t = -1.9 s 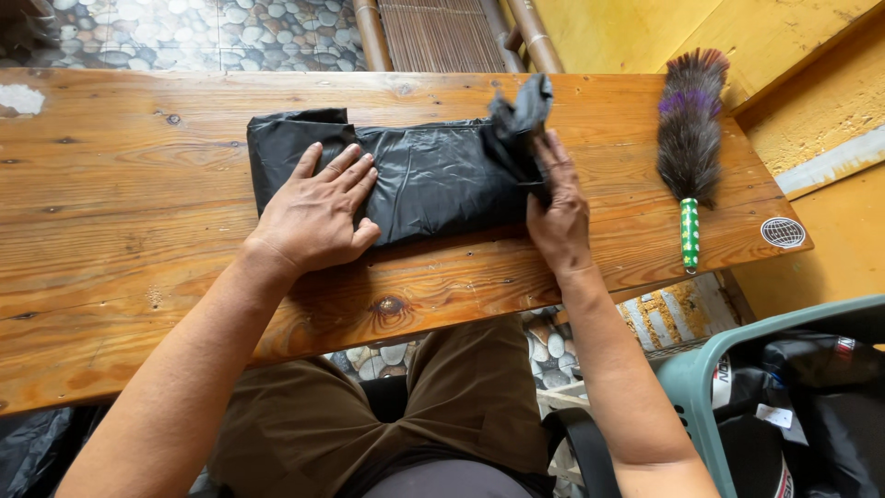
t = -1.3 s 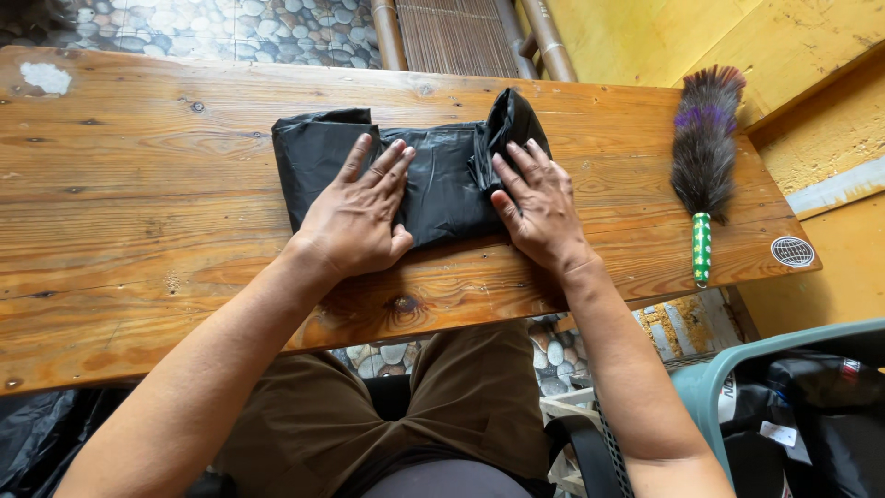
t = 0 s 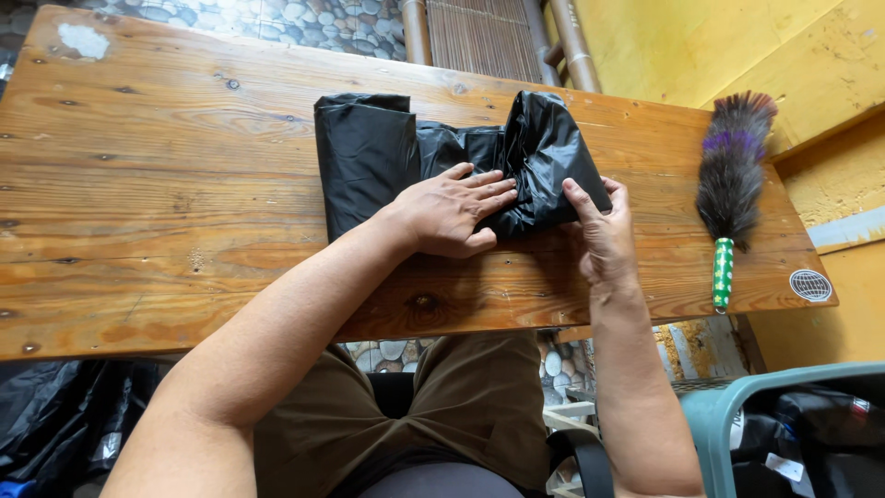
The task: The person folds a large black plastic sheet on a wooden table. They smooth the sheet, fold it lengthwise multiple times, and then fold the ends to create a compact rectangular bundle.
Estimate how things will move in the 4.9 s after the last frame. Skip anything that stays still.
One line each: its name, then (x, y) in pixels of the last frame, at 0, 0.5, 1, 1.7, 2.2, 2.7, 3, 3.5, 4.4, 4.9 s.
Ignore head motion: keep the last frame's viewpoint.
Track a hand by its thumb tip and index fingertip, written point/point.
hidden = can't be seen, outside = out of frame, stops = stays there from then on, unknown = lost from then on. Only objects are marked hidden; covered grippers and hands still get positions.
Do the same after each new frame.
black plastic sheet: (456, 159) (451, 159) (424, 172) (411, 174) (411, 175) (412, 177) (412, 181) (412, 183) (416, 184) (410, 181)
left hand: (488, 243)/(517, 202) (495, 212)/(512, 194) (468, 119)/(460, 158) (434, 105)/(433, 126) (429, 176)/(440, 146) (429, 198)/(437, 152) (428, 197)/(436, 150) (435, 211)/(434, 150) (436, 213)/(432, 140) (435, 205)/(433, 136)
right hand: (565, 185)/(589, 185) (519, 192)/(555, 174) (492, 226)/(487, 165) (403, 248)/(406, 191) (400, 248)/(405, 202) (465, 93)/(453, 87) (459, 90)/(447, 110) (449, 112)/(446, 102) (477, 182)/(476, 142) (486, 253)/(489, 178)

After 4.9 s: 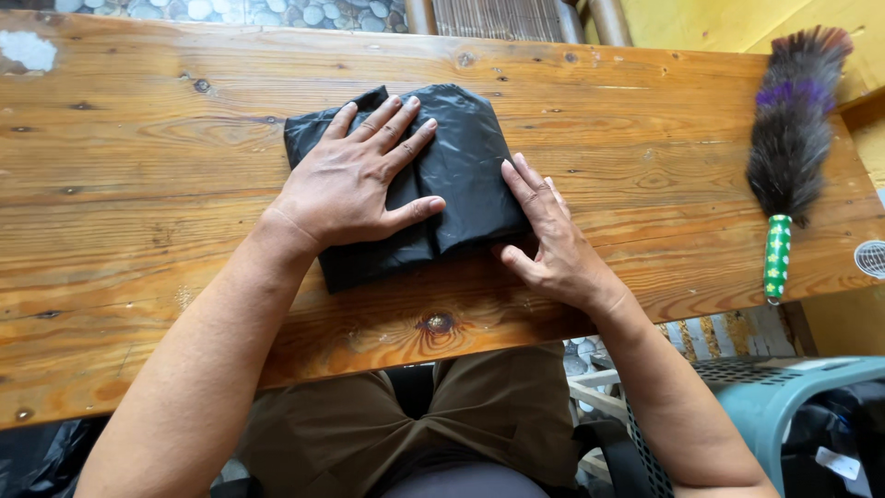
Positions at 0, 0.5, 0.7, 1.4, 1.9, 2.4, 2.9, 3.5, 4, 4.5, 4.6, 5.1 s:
black plastic sheet: (412, 185) (414, 181) (416, 182) (419, 184) (415, 183) (413, 183) (419, 181) (416, 172) (370, 168) (374, 164) (371, 167) (400, 157)
left hand: (443, 215)/(436, 129) (442, 212)/(436, 130) (442, 212)/(436, 131) (447, 208)/(443, 128) (450, 208)/(438, 120) (449, 204)/(440, 119) (451, 209)/(434, 121) (414, 185)/(390, 175) (314, 102)/(310, 99) (354, 104)/(290, 110) (355, 107)/(325, 123) (378, 119)/(294, 39)
right hand: (504, 261)/(505, 175) (521, 236)/(530, 165) (517, 232)/(532, 162) (524, 238)/(494, 181) (520, 239)/(499, 179) (517, 242)/(492, 186) (497, 218)/(541, 170) (458, 212)/(509, 158) (369, 275)/(361, 208) (406, 270)/(365, 217) (411, 270)/(368, 219) (427, 203)/(445, 140)

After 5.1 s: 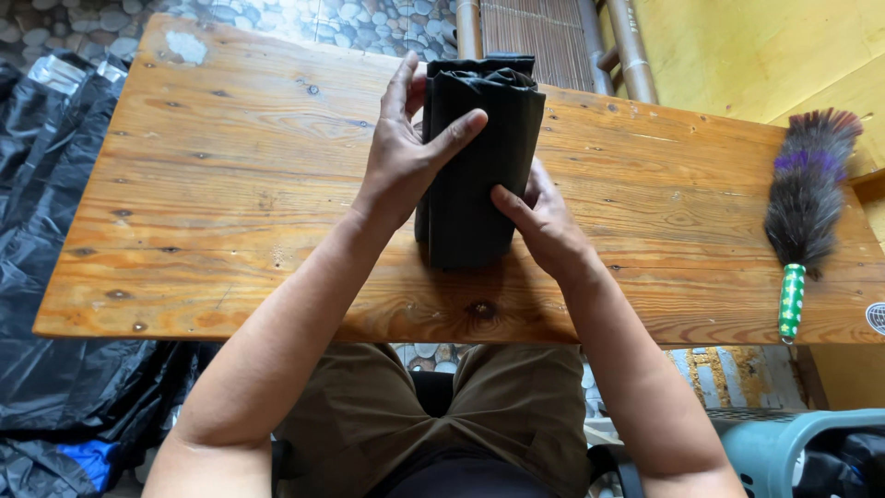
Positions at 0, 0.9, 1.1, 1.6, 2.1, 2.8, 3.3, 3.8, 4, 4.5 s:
black plastic sheet: (477, 162) (527, 128) (528, 133) (513, 162) (508, 146) (513, 138) (502, 145) (497, 145) (499, 143) (491, 132)
left hand: (474, 126)/(410, 64) (519, 200)/(482, 115) (519, 195)/(482, 140) (488, 196)/(498, 138) (466, 170)/(423, 119) (460, 140)/(445, 134) (449, 128)/(445, 129) (442, 124)/(445, 122) (445, 123)/(447, 119) (440, 121)/(432, 122)
right hand: (496, 200)/(510, 156) (518, 171)/(536, 134) (520, 180)/(537, 136) (530, 215)/(557, 118) (539, 178)/(559, 139) (548, 166)/(561, 128) (529, 171)/(547, 136) (534, 166)/(544, 130) (540, 161)/(549, 123) (544, 144)/(579, 132)

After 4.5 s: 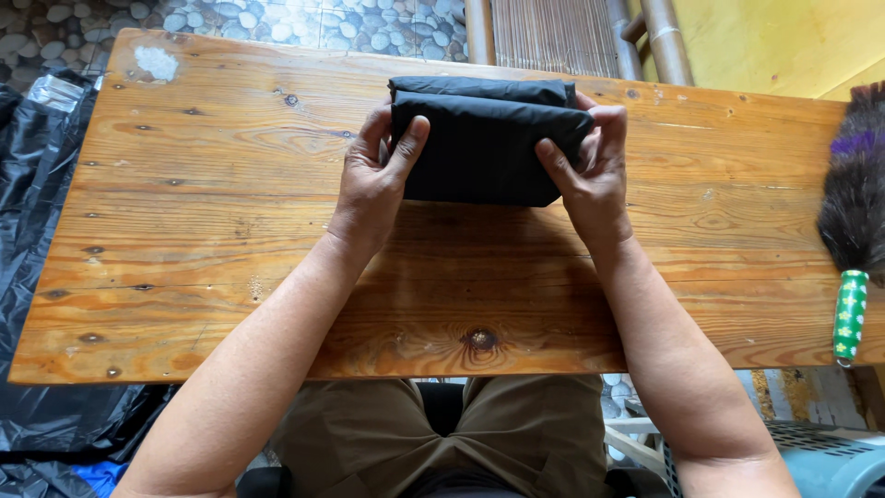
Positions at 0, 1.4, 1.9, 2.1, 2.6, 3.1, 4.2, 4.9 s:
black plastic sheet: (483, 141) (475, 139) (480, 134) (478, 142) (478, 146) (478, 154) (497, 169) (496, 177)
left hand: (423, 132)/(415, 133) (413, 123)/(410, 110) (412, 125)/(414, 109) (412, 120)/(411, 120) (424, 131)/(407, 117) (440, 147)/(397, 83) (484, 245)/(460, 123) (493, 202)/(478, 153)
right hand: (546, 152)/(588, 136) (547, 150)/(561, 118) (555, 151)/(571, 107) (555, 148)/(558, 123) (546, 153)/(566, 134) (537, 178)/(559, 98) (511, 220)/(546, 151) (503, 231)/(535, 171)

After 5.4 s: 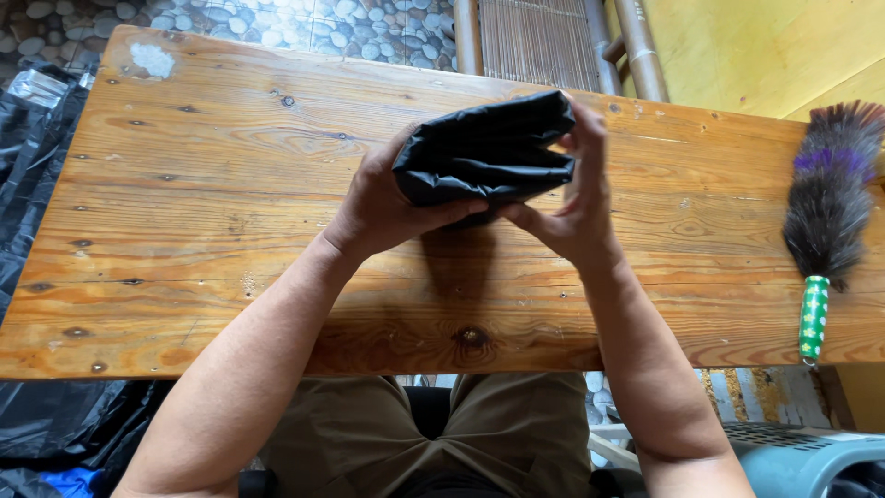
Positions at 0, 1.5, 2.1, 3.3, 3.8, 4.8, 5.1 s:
black plastic sheet: (484, 159) (473, 156) (463, 153) (487, 177) (495, 199) (463, 161) (462, 160)
left hand: (476, 212)/(459, 143) (477, 193)/(456, 147) (472, 183)/(459, 149) (485, 215)/(472, 142) (483, 245)/(483, 168) (465, 189)/(461, 165) (452, 199)/(445, 114)
right hand: (501, 218)/(562, 130) (533, 186)/(545, 160) (504, 201)/(544, 138) (538, 217)/(578, 145) (522, 256)/(570, 182) (494, 242)/(519, 163) (502, 218)/(532, 178)

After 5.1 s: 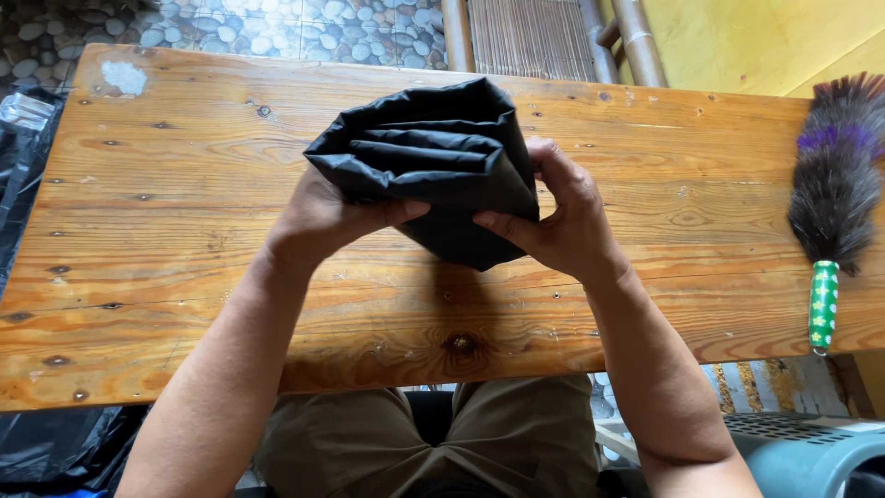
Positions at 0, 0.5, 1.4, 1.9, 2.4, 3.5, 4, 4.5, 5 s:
black plastic sheet: (436, 166) (457, 196) (459, 188) (457, 186) (469, 160) (468, 170) stops
left hand: (424, 208)/(412, 119) (464, 248)/(440, 158) (426, 194)/(404, 141) (426, 171)/(402, 134) (397, 151)/(399, 116) (393, 151)/(403, 127) (397, 175)/(409, 139) (402, 183)/(406, 134) (403, 179)/(406, 132)
right hand: (483, 222)/(512, 179) (480, 219)/(494, 173) (500, 215)/(532, 174) (501, 210)/(523, 137) (523, 176)/(545, 125) (522, 178)/(539, 135) (524, 179)/(539, 135) (525, 179)/(540, 136) (516, 189)/(534, 139)

